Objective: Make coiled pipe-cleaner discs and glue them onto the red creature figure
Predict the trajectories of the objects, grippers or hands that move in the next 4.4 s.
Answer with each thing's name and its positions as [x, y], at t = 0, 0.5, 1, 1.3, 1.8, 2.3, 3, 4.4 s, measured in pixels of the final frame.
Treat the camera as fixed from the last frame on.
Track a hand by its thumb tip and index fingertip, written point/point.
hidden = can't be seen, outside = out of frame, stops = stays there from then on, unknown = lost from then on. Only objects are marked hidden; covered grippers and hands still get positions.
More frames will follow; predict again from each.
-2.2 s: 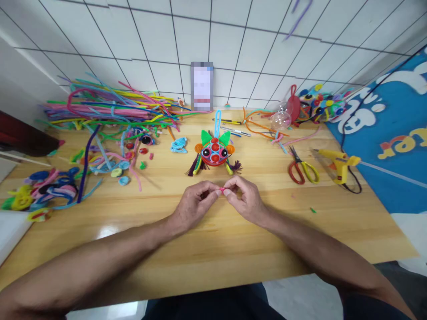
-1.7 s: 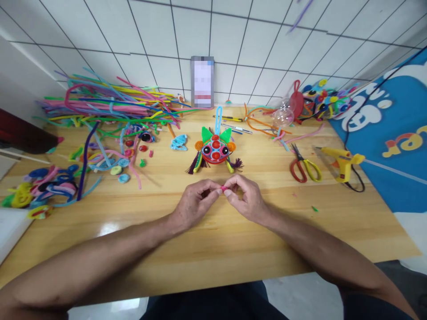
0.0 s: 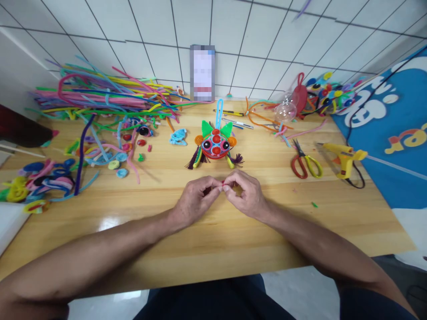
right hand: [227, 185]/[226, 190] [227, 186]/[228, 192] [227, 187]/[228, 192] [227, 189]/[227, 191] [228, 187]/[228, 190] [229, 186]/[228, 189] [236, 175]/[244, 188] [225, 184]/[227, 188]

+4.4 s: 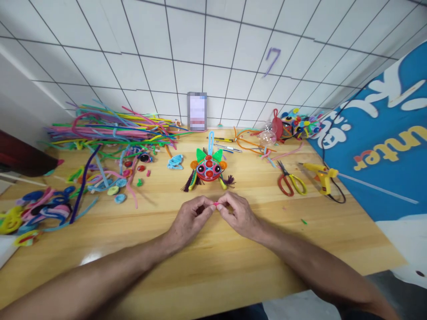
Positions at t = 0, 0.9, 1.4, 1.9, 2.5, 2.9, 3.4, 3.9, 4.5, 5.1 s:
right hand: [219, 205]/[220, 209] [219, 205]/[219, 211] [218, 205]/[219, 211] [218, 205]/[219, 210] [222, 203]/[222, 206] [222, 204]/[222, 208] [221, 203]/[220, 206] [220, 205]/[221, 210] [227, 197]/[227, 207] [221, 210]/[224, 206]

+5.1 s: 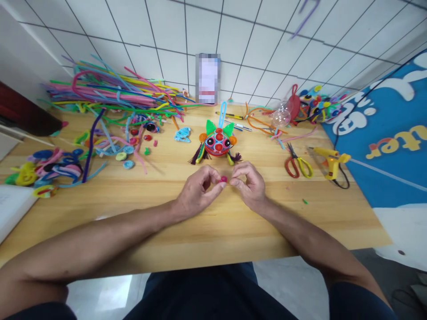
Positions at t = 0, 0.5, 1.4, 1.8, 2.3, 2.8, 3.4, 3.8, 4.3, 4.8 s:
left hand: [224, 184]/[217, 184] [230, 194]/[223, 196] [220, 186]/[222, 191] [217, 186]/[219, 191] [225, 190]/[227, 193] [232, 204]/[230, 204] [213, 167]/[211, 176] [216, 182]/[216, 181] [226, 181]/[218, 180] [216, 178]/[213, 180]
right hand: [230, 181]/[232, 179] [226, 187]/[226, 189] [232, 193]/[219, 185] [229, 193]/[218, 184] [230, 193]/[225, 192] [229, 199]/[231, 204] [232, 179]/[228, 177] [223, 181]/[220, 180] [225, 180]/[223, 180] [217, 179]/[217, 182]

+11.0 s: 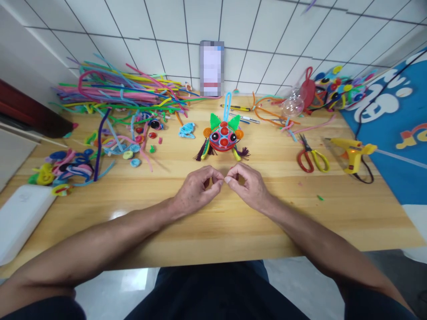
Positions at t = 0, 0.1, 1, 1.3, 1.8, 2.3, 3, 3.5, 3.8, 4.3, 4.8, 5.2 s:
pink coiled pipe-cleaner disc: hidden hidden hidden hidden hidden [217, 178] [217, 178] [224, 173] [224, 173] [225, 170] [224, 176] [224, 175]
left hand: [220, 180]/[222, 183] [220, 181]/[222, 182] [223, 182]/[224, 183] [222, 185]/[221, 186] [220, 176]/[220, 178] [202, 155]/[203, 162] [203, 157]/[207, 161] [216, 170]/[217, 170] [223, 175]/[221, 178] [223, 173]/[224, 174] [223, 176]/[221, 180] [222, 177]/[220, 181]
right hand: [227, 177]/[230, 182] [227, 177]/[230, 182] [226, 178]/[229, 182] [225, 181]/[228, 185] [227, 177]/[231, 180] [231, 172]/[229, 171] [223, 181]/[220, 173] [226, 174]/[226, 175] stops

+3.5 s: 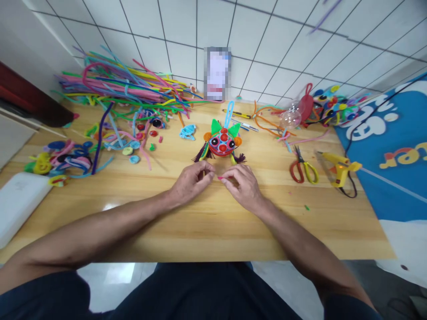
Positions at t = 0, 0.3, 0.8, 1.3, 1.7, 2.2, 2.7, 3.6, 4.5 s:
pink coiled pipe-cleaner disc: [220, 178] [220, 179] [221, 175] [220, 181] [220, 180] [221, 176] [216, 178] [229, 173] [222, 175]
left hand: [213, 174]/[214, 174] [219, 180]/[216, 182] [219, 178]/[219, 178] [219, 180]/[217, 183] [218, 181]/[215, 184] [208, 174]/[209, 176] [210, 179]/[217, 181] [217, 186]/[223, 179] [217, 181]/[219, 179]
right hand: [222, 179]/[221, 180] [223, 180]/[222, 179] [224, 179]/[225, 182] [223, 181]/[223, 184] [222, 180]/[222, 182] [230, 174]/[222, 174] [224, 184]/[220, 184] [235, 176]/[229, 174] [225, 177]/[222, 179]

